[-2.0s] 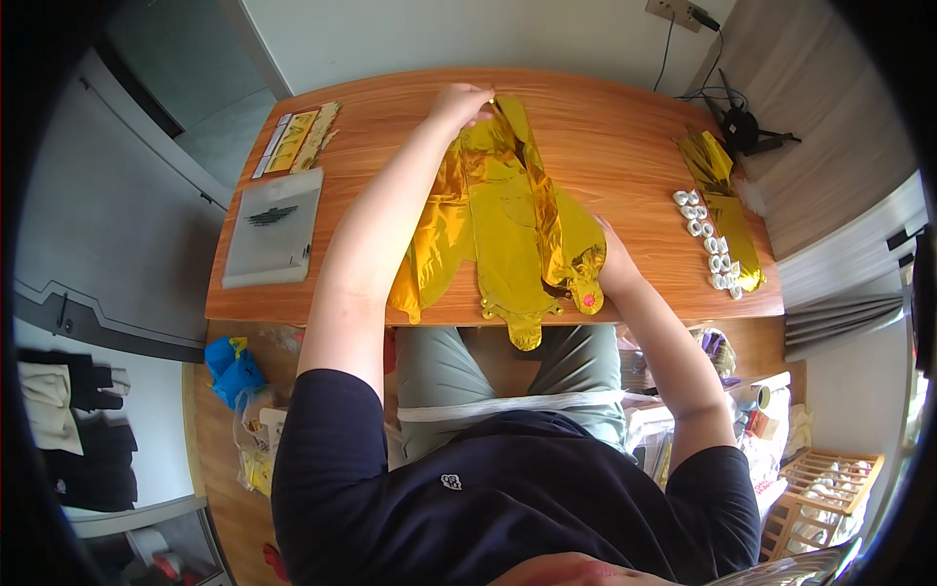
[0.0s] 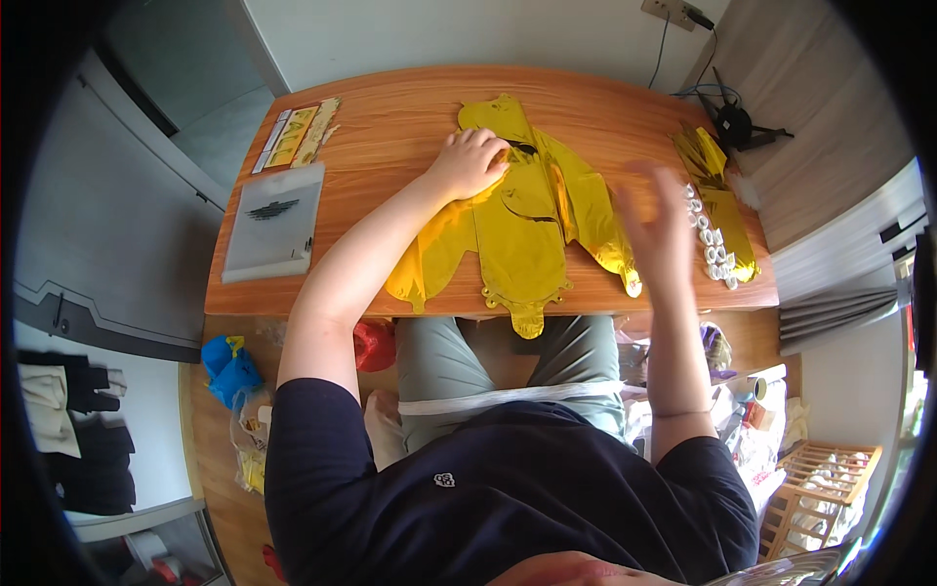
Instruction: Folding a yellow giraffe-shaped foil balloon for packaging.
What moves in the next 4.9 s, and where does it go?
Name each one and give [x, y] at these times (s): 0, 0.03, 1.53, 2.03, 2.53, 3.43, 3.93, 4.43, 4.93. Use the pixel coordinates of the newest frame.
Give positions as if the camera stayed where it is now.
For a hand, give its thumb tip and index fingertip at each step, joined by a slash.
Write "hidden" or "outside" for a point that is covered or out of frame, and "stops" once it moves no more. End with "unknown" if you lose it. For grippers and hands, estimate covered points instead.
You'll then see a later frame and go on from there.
left hand: [506, 166]/[507, 146] [506, 166]/[505, 146] [507, 169]/[505, 146] [502, 168]/[502, 145] [505, 168]/[505, 146] [462, 125]/[461, 115] [487, 196]/[481, 153] [487, 195]/[483, 151] [486, 187]/[479, 141]
right hand: [621, 190]/[626, 171] [593, 201]/[599, 179] [529, 140]/[525, 124] [564, 128]/[589, 112] [570, 131]/[584, 112] [536, 171]/[536, 156] [543, 164]/[540, 150] [548, 159]/[547, 153] [544, 165]/[545, 163]

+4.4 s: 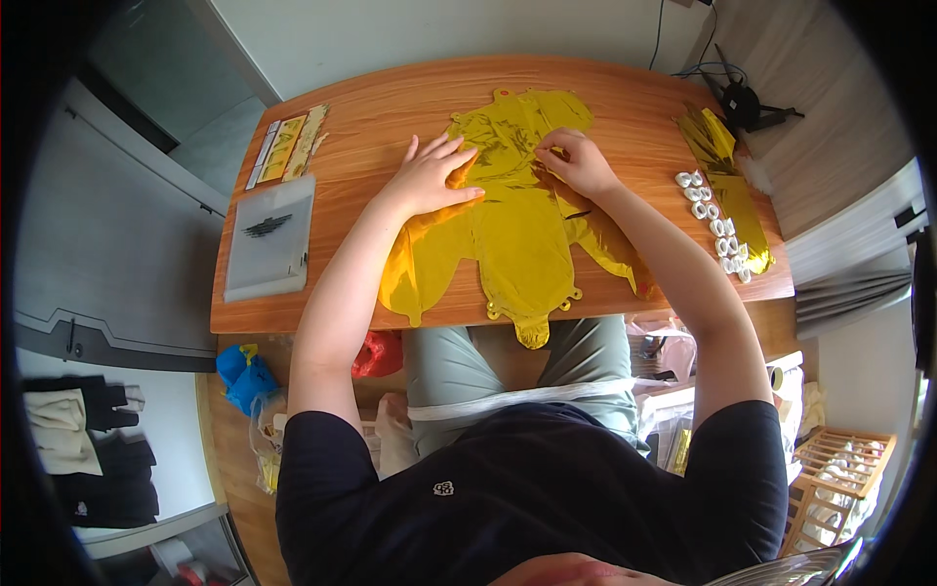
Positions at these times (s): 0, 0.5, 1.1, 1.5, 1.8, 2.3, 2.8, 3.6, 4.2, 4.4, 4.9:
yellow giraffe-shaped foil balloon: [515, 208] [516, 207] [513, 199] [510, 205] [516, 202] [505, 201] [516, 202] [520, 201] [537, 200] [533, 199] [523, 206]
left hand: [480, 196]/[473, 148] [479, 187]/[468, 138] [474, 177]/[459, 133] unknown
right hand: [542, 152]/[541, 146] [538, 160]/[539, 157] [536, 157]/[538, 151] [578, 127]/[570, 132] [573, 188]/[568, 177] [572, 188]/[566, 178] [575, 191]/[569, 180] [579, 183]/[574, 174] [566, 89]/[578, 92] [549, 87]/[558, 96] [493, 88]/[512, 70]

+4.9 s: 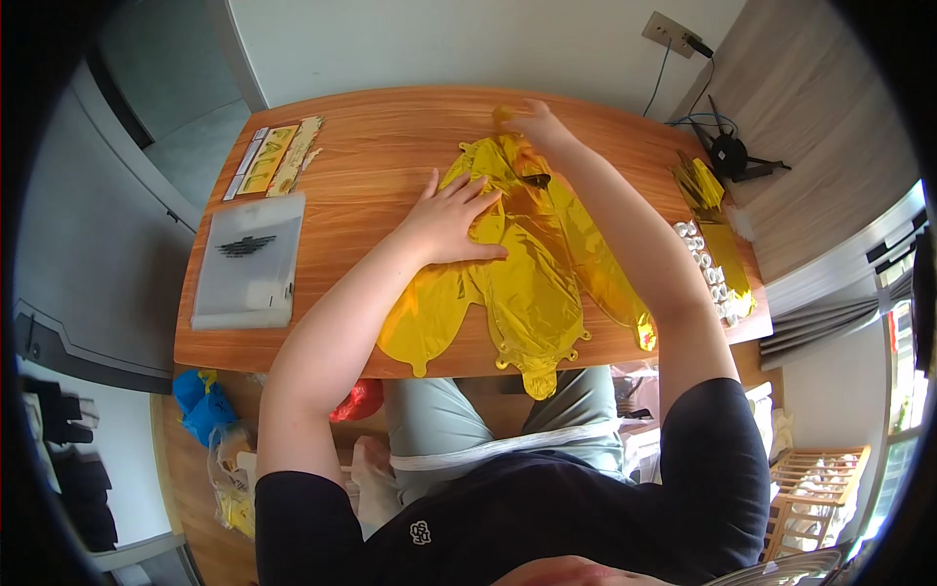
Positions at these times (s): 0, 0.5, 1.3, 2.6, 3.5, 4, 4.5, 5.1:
yellow giraffe-shaped foil balloon: [527, 246] [530, 246] [535, 247] [519, 242] [515, 247] [515, 248] [517, 247] [505, 246]
right hand: [513, 120]/[530, 104] [553, 154]/[544, 149] [623, 252]/[636, 240] [566, 218]/[558, 200] [527, 229]/[537, 181] [528, 232]/[540, 181] [521, 240]/[537, 181] [512, 233]/[532, 174]

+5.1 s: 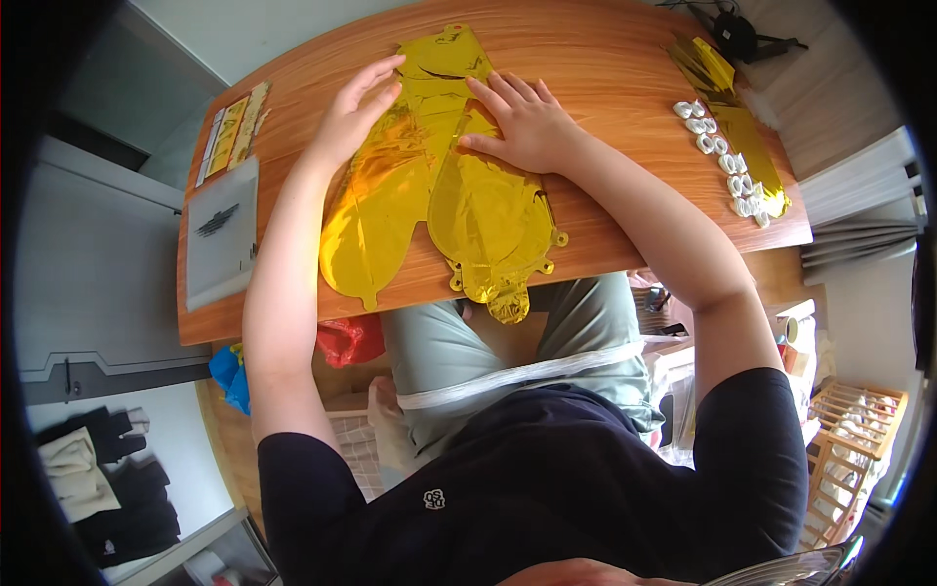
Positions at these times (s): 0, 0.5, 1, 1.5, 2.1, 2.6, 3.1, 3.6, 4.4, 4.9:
left hand: [400, 91]/[406, 63] [420, 184]/[450, 166] [482, 213]/[491, 172] [466, 227]/[463, 194] [459, 254]/[466, 185] [456, 257]/[450, 173] [460, 230]/[460, 133] [454, 229]/[466, 130] [448, 243]/[468, 127] [302, 294]/[298, 345]

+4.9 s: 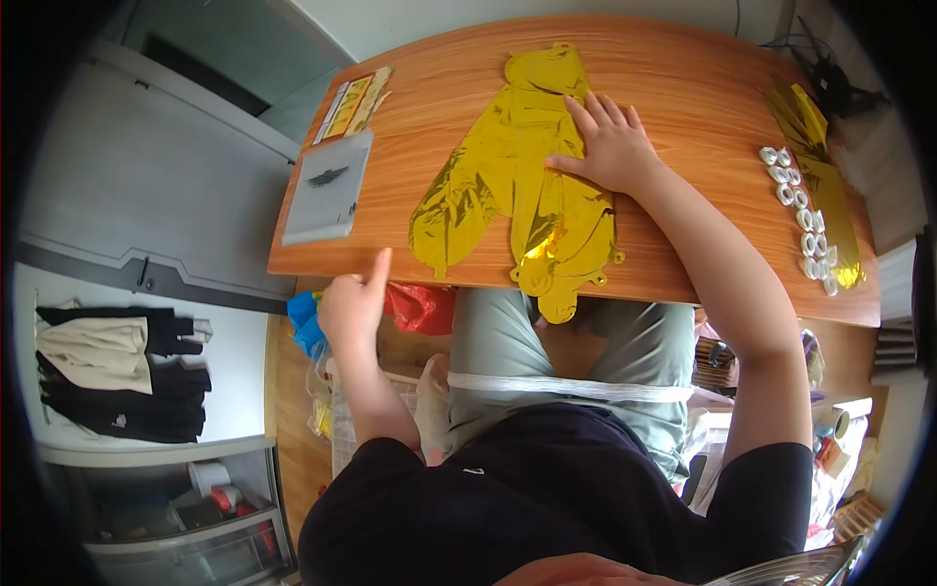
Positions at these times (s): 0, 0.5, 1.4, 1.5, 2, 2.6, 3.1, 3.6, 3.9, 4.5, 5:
yellow giraffe-shaped foil balloon: [539, 173] [539, 173] [539, 172] [540, 171] [553, 174] [558, 172] [563, 173] stops
left hand: [386, 251]/[371, 294] [436, 263]/[464, 311] [431, 234]/[412, 218] [430, 234]/[413, 216] [500, 189]/[459, 125] [519, 167]/[523, 122] [536, 163]/[540, 106] [541, 168]/[549, 118] [547, 169]/[561, 122] unknown

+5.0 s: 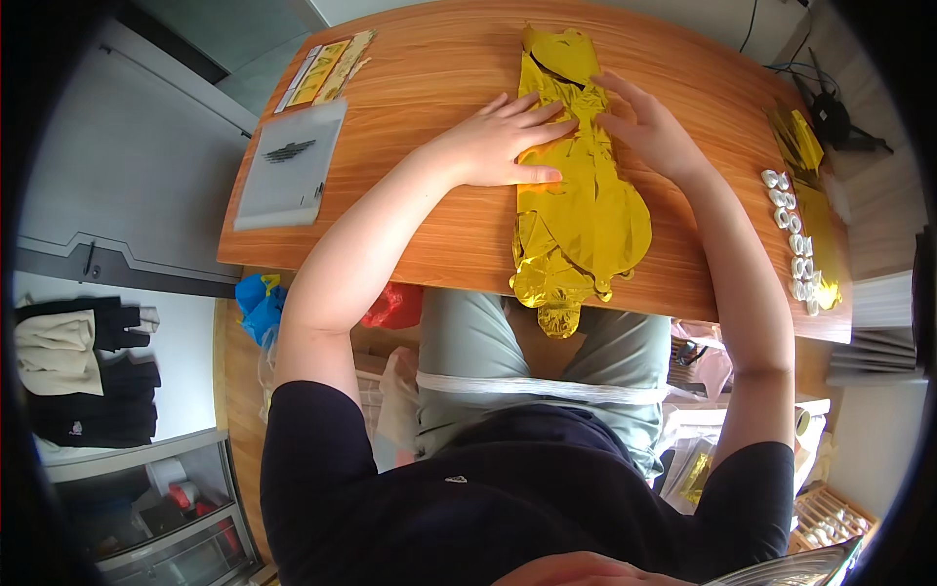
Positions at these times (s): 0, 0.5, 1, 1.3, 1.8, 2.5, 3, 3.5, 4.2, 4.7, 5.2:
left hand: [557, 179]/[573, 122] [543, 168]/[577, 123] [545, 138]/[564, 101] [523, 112]/[528, 83] [511, 115]/[520, 82] [508, 123]/[517, 74] [506, 135]/[516, 65] [549, 132]/[553, 83] [570, 218]/[583, 127] [570, 227]/[588, 125] [567, 213]/[589, 126]
right hand: [604, 117]/[596, 73] [559, 214]/[534, 197] [549, 226]/[519, 207] [541, 227]/[514, 208] [535, 228]/[510, 208] [526, 227]/[511, 206] [527, 241]/[515, 214] [528, 244]/[514, 214] [604, 196]/[617, 175] [636, 224]/[624, 200] [588, 223]/[575, 194]

